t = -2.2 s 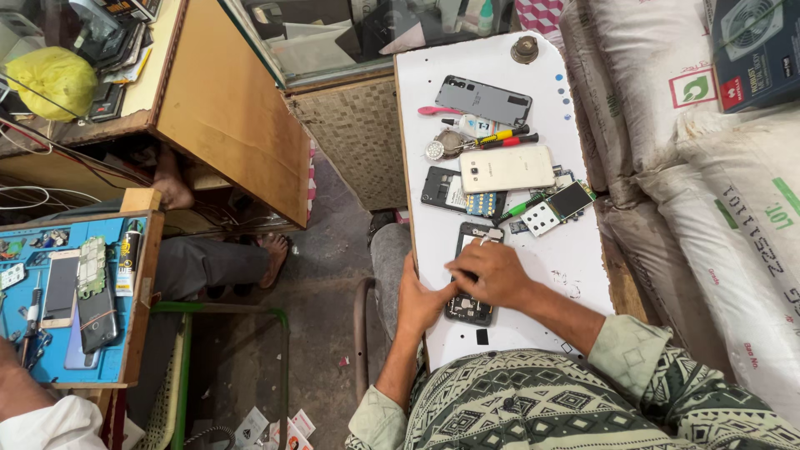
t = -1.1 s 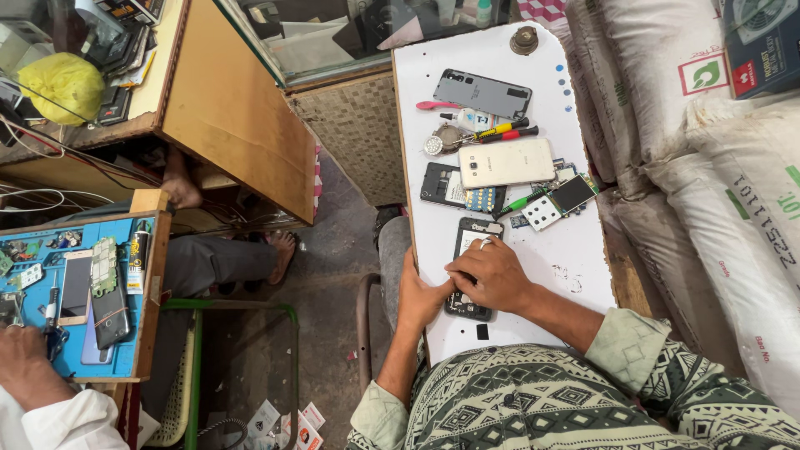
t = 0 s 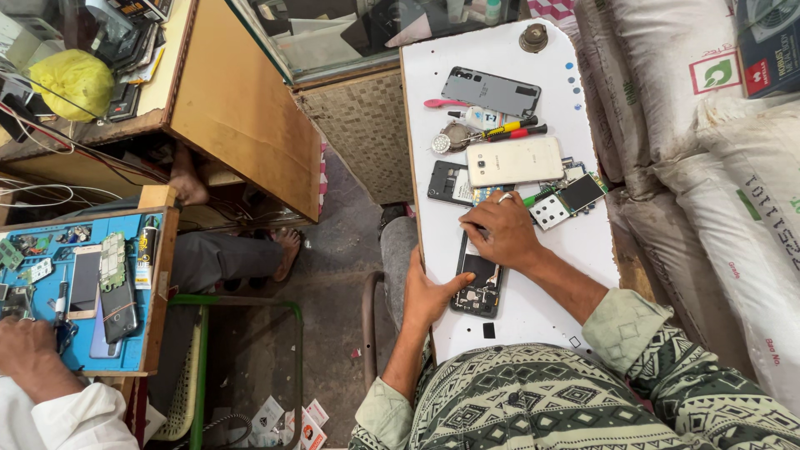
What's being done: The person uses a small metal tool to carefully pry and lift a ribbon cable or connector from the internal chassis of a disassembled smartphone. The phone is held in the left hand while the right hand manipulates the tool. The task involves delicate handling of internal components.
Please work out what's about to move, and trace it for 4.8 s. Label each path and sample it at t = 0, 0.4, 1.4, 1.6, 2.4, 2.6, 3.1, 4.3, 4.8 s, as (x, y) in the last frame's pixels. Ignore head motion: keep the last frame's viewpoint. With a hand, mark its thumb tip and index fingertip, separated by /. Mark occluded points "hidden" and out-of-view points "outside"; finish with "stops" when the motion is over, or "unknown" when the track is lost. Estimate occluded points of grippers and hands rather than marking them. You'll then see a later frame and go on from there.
opened black smartphone with exposed battery: (480, 270) (479, 270) (471, 270) (469, 266) (468, 268) (468, 268) (470, 262) (475, 287) (482, 282)
small thin metal pry tool: (465, 225) (462, 220) hidden hidden (461, 201) (462, 209) (504, 246) hidden (516, 247)
left hand: (474, 277)/(434, 240) (471, 277)/(434, 242) (463, 278)/(435, 247) (458, 277)/(434, 246) (461, 279)/(429, 249) (463, 279)/(418, 241) (491, 298)/(439, 246) (484, 237)/(481, 231) (494, 232)/(486, 230)
right hand: (465, 227)/(466, 224) (464, 223)/(465, 220) (456, 229)/(457, 228) (451, 272)/(448, 266) (465, 207)/(462, 200) (465, 215)/(465, 206) (509, 248)/(508, 240) (519, 250)/(516, 246) (523, 247)/(519, 241)

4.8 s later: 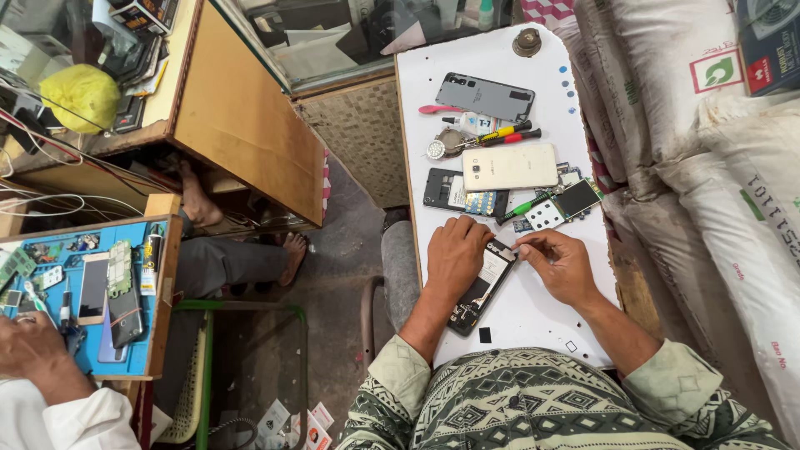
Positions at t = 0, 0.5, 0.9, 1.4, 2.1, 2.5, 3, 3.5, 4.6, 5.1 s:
opened black smartphone with exposed battery: (481, 286) (479, 286) (472, 288) (469, 281) (461, 275) (454, 270) (454, 275) (447, 285) stops
small thin metal pry tool: (515, 250) (510, 248) (500, 251) (500, 262) (502, 260) (496, 261) (496, 262) (503, 255) stops
left hand: (492, 235)/(484, 234) (490, 233)/(482, 232) (481, 232)/(472, 232) (480, 319)/(442, 264) (453, 317)/(426, 268) (455, 308)/(392, 255) (488, 293)/(435, 242) (479, 300)/(428, 256) (473, 304)/(419, 260) (479, 303)/(426, 258)
right hand: (523, 250)/(518, 244) (519, 252)/(515, 245) (508, 253)/(505, 247) (506, 268)/(504, 265) (509, 264)/(504, 255) (504, 265)/(498, 255) (505, 267)/(497, 260) (509, 259)/(508, 251) (496, 258)/(497, 252) (499, 256)/(498, 250)

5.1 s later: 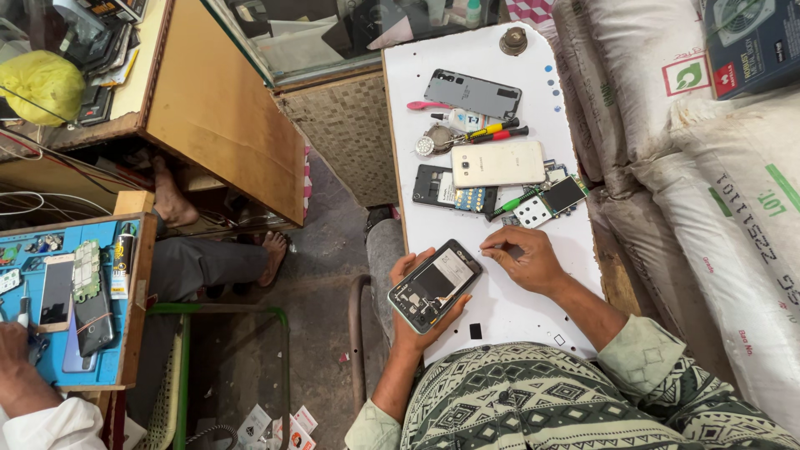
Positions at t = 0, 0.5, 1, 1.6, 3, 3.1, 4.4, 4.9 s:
opened black smartphone with exposed battery: (435, 286) (418, 291) (415, 291) (430, 286) stops
small thin metal pry tool: (482, 251) (454, 243) hidden hidden (475, 259) (473, 249) (453, 240) (461, 249)
left hand: (467, 300)/(414, 255) (452, 307)/(412, 263) (450, 306)/(410, 263) (464, 300)/(421, 261) stops
right hand: (485, 253)/(484, 247) (459, 244)/(457, 238) (451, 250)/(449, 244) (464, 248)/(462, 246) (482, 263)/(477, 254) (480, 251)/(476, 244) (458, 243)/(457, 238) (460, 242)/(456, 238)

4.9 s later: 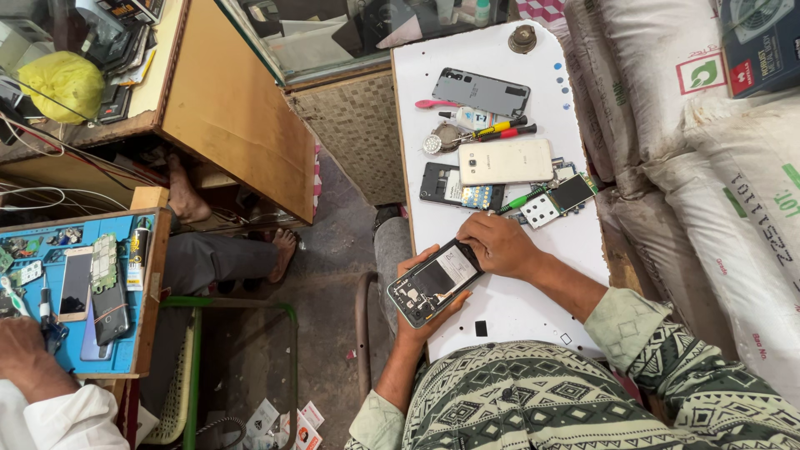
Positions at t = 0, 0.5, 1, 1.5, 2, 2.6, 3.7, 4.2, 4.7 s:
small thin metal pry tool: (468, 247) (475, 257) (482, 266) (485, 268) hidden hidden (477, 261) stops
right hand: (467, 240)/(463, 236) (475, 248)/(472, 245) (491, 267)/(491, 266) (493, 269)/(492, 266) (479, 246)/(477, 242) (458, 242)/(457, 237) (485, 260)/(484, 257) stops

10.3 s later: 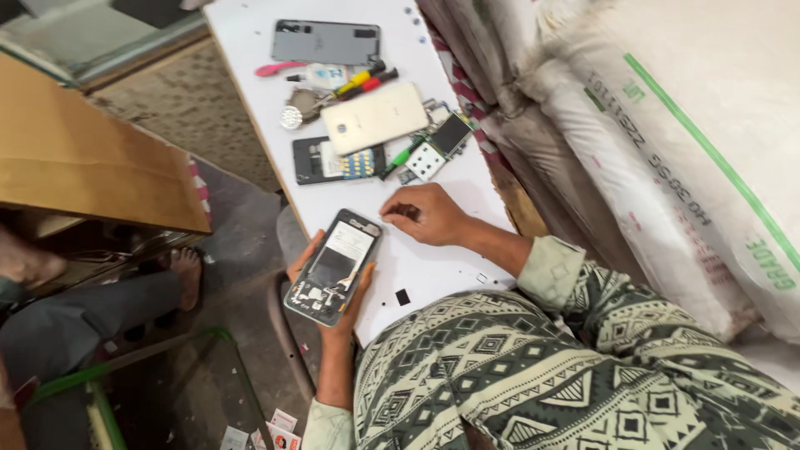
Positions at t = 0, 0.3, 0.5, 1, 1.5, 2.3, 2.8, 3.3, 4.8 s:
opened black smartphone with exposed battery: (334, 266) (331, 267) (332, 267) (332, 267) (348, 256) stops
small thin metal pry tool: (381, 219) (379, 214) (379, 214) (377, 212) (456, 157) hidden hidden hidden hidden
right hand: (389, 218)/(387, 212) (385, 213)/(381, 211) (386, 211)/(382, 209) (383, 213)/(380, 208) (464, 159)/(462, 150) (497, 180)/(491, 172) (497, 184)/(488, 175) (497, 187)/(491, 182) (506, 191)/(509, 185)

